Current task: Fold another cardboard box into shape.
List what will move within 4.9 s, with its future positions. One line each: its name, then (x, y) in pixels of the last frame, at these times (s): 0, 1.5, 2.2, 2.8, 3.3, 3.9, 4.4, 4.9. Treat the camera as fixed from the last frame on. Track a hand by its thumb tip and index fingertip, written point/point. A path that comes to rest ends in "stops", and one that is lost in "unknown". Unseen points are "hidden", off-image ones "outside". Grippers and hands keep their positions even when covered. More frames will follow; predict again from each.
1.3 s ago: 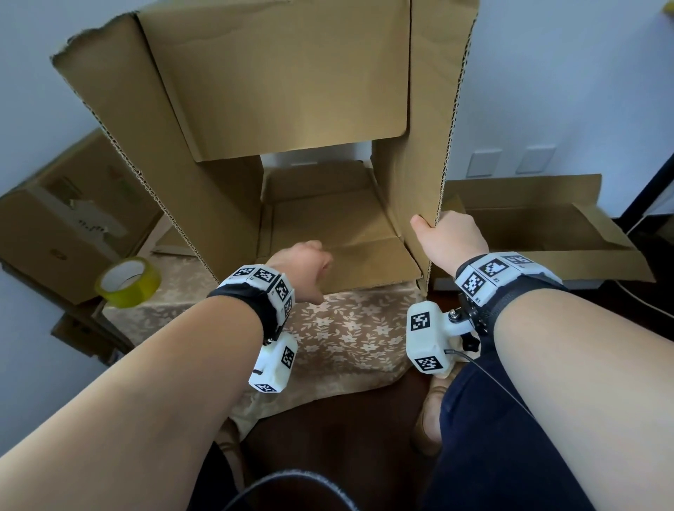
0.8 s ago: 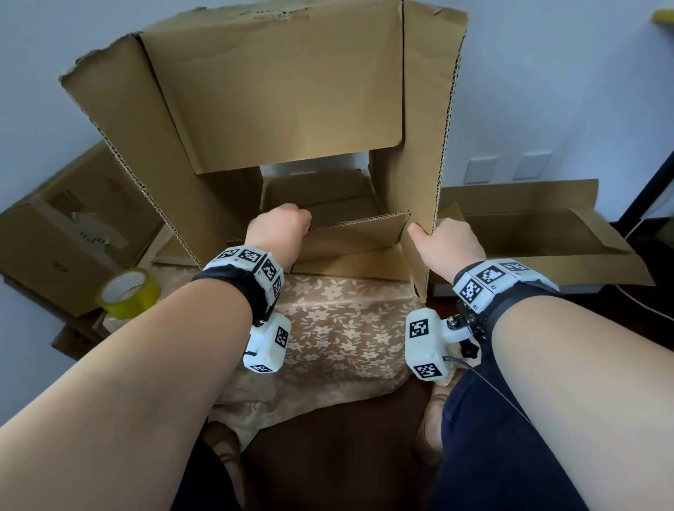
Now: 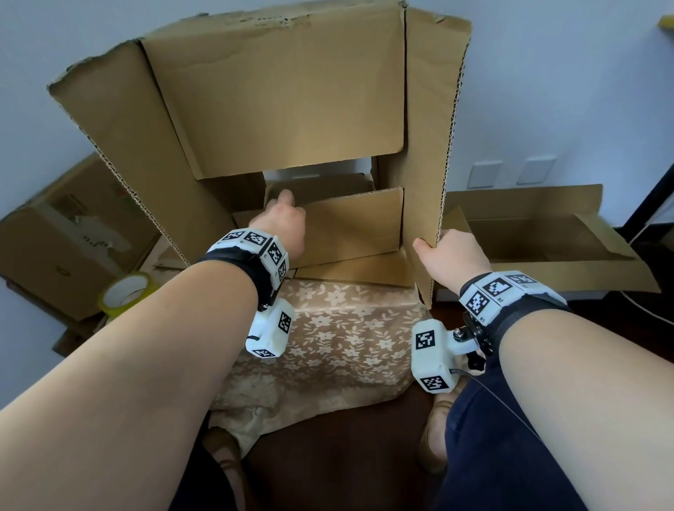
brown SF Express cardboard box: (295, 158) (302, 152) (284, 125) (273, 52) (304, 0) (257, 141) (264, 217) (262, 233)
left hand: (288, 234)/(296, 221) (279, 242)/(296, 219) (155, 221)/(188, 183) (117, 124)/(138, 115) outside outside (114, 54)/(142, 83) (104, 81)/(125, 100)
right hand: (417, 235)/(428, 247) (423, 230)/(436, 244) (414, 172)/(424, 197) (456, 25)/(467, 45) outside (348, 16)/(388, 38) (331, 112)/(348, 97) (352, 124)/(353, 103)

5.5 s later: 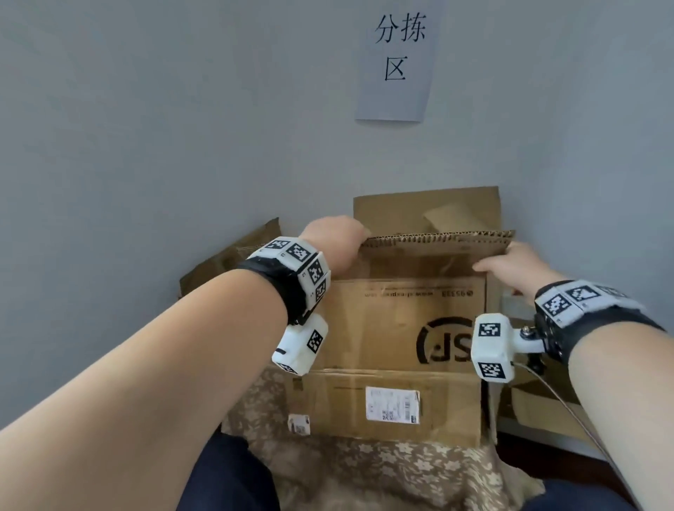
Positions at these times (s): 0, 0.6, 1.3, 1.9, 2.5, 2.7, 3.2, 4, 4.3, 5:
brown SF Express cardboard box: (390, 321) (406, 335) (408, 329) (422, 331) (427, 321) (427, 319) (415, 317) (403, 321) stops
small teal cutter: hidden (536, 330) hidden hidden (545, 343) (540, 340) (528, 332) (519, 343) hidden hidden
left hand: (347, 245)/(357, 250) (393, 277)/(390, 266) (393, 274)/(393, 265) (437, 279)/(414, 261) (433, 249)/(404, 193) (387, 237)/(341, 186) (330, 246)/(322, 267) (320, 258)/(310, 276) (324, 276)/(309, 281) (330, 282)/(316, 288)
right hand: (471, 265)/(476, 259) (535, 320)/(543, 323) (522, 286)/(511, 274) (531, 313)/(516, 310) (512, 285)/(514, 292) (513, 276)/(518, 294) (511, 269)/(511, 292) (503, 273)/(503, 300) (497, 299)/(496, 309) (510, 313)/(502, 298)

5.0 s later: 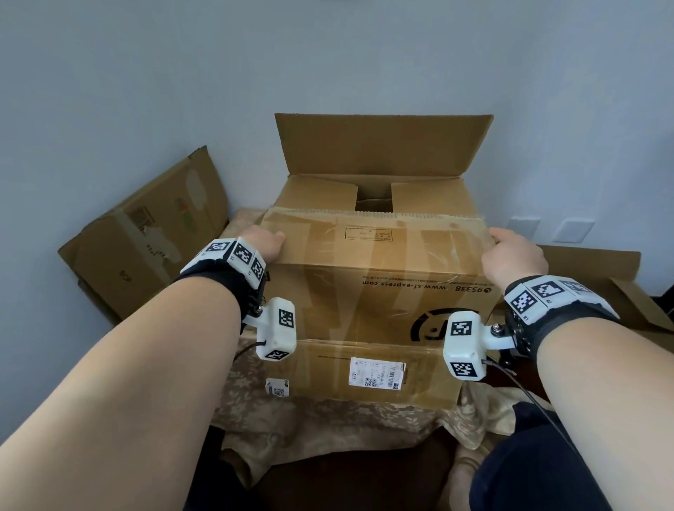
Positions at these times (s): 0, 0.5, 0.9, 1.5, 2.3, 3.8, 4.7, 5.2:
brown SF Express cardboard box: (377, 274) (381, 281) (384, 283) (377, 282) (355, 280) (354, 273) (347, 279) (341, 279)
left hand: (278, 232)/(261, 240) (310, 227)/(319, 182) (350, 223)/(345, 210) (290, 224)/(293, 213) (295, 232)/(282, 212) (318, 265)/(315, 225) (189, 266)/(199, 257) (175, 328)/(170, 331)
right hand: (499, 250)/(488, 232) (424, 276)/(457, 270) (424, 271)/(460, 269) (453, 238)/(474, 232) (428, 225)/(432, 217) (419, 208)/(402, 191) (315, 231)/(321, 230) (318, 230)/(319, 218)

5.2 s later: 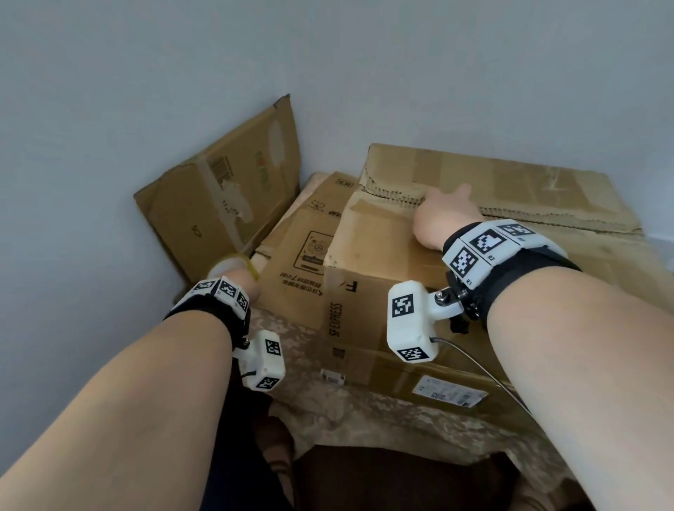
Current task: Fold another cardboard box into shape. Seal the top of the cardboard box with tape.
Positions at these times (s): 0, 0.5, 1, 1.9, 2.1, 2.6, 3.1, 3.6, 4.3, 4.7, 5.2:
brown SF Express cardboard box: (469, 290) (466, 284) (491, 293) (491, 293) (491, 293) (491, 293) (491, 293) (491, 293) (491, 293) (491, 293) (484, 291)
yellow tape roll: (232, 271) (269, 200) (439, 181) (452, 182) (452, 183) (451, 184) (449, 187) (450, 187) (444, 189) (453, 169) (474, 158)
small teal cutter: hidden hidden (500, 243) (522, 261) (522, 261) (521, 261) (524, 261) (525, 263) (518, 257) (502, 243) (516, 225)
left hand: (250, 297)/(243, 297) (263, 200)/(273, 188) (413, 154)/(434, 137) (410, 154)/(421, 148) (412, 154)/(424, 150) (411, 167)/(426, 145) (409, 180)/(418, 155) (409, 181)/(418, 159) (410, 158)/(412, 158) (395, 194)/(383, 170) (357, 210)/(366, 200)
right hand: (440, 219)/(437, 203) (448, 214)/(438, 200) (440, 194)/(444, 169) (434, 223)/(437, 216) (435, 225)/(438, 217) (436, 219)/(438, 218) (438, 228)/(439, 219) (437, 226)/(441, 218) (440, 204)/(439, 215) (463, 151)/(444, 185) (495, 127)/(476, 167)

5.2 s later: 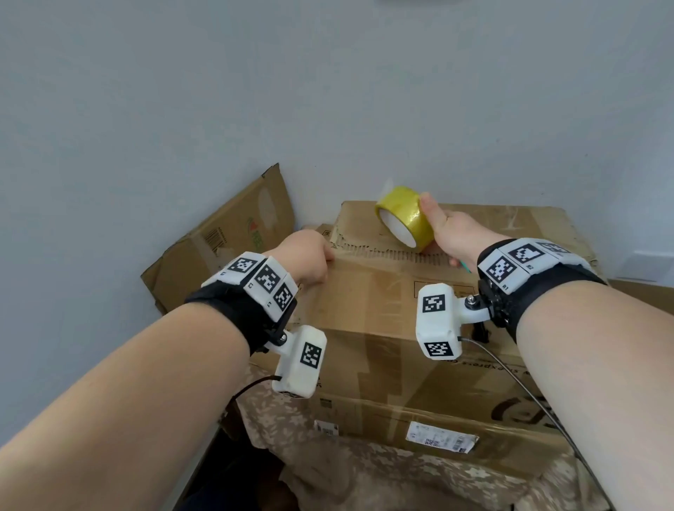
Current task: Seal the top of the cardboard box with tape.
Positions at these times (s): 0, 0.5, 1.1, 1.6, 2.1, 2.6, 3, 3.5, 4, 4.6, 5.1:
yellow tape roll: (404, 218) (404, 224) (407, 227) (389, 233) (387, 228) (382, 226) (381, 226) (374, 226) (366, 228) (379, 230) (378, 237)
small teal cutter: (464, 268) (464, 262) (474, 260) (453, 245) (453, 244) (449, 250) hidden hidden hidden hidden hidden
left hand: (318, 269)/(329, 258) (328, 252)/(337, 258) (328, 271)/(340, 240) (326, 260)/(337, 243) (329, 258)/(339, 242) (334, 234)/(339, 241) (353, 214)/(351, 220) (343, 217)/(342, 221) (313, 229)/(315, 234) (341, 229)/(348, 238) (332, 232)/(345, 241)
right hand: (424, 188)/(425, 218) (423, 192)/(429, 242) (415, 186)/(424, 234) (382, 191)/(401, 228) (372, 205)/(392, 222) (374, 227)/(389, 208) (373, 230)/(388, 211) (391, 234)/(385, 209) (387, 219)/(370, 204) (387, 227)/(389, 210) (402, 239)/(390, 218)

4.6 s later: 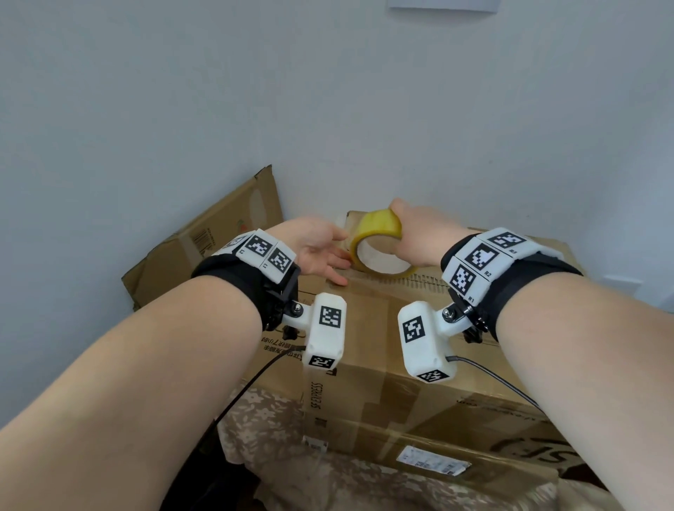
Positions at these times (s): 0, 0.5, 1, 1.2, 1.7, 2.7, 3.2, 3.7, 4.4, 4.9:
yellow tape roll: (381, 244) (381, 251) (376, 255) (371, 252) (363, 248) (360, 252) (357, 254) (358, 246) (446, 260) (446, 261)
left hand: (344, 241)/(348, 250) (334, 243)/(346, 253) (308, 258)/(312, 260) (308, 266)/(308, 270) (306, 269)/(307, 272) (314, 287)/(326, 290) (345, 288)/(356, 291) (348, 288)/(343, 243) (351, 292)/(351, 253) (387, 331)/(377, 254)
right hand: (390, 242)/(393, 225) (406, 256)/(395, 233) (393, 231)/(366, 217) (388, 226)/(364, 212) (366, 214)/(345, 209) (355, 217)/(340, 217) (359, 219)/(342, 218) (382, 241)/(361, 213) (478, 261)/(469, 246) (483, 265)/(476, 254)

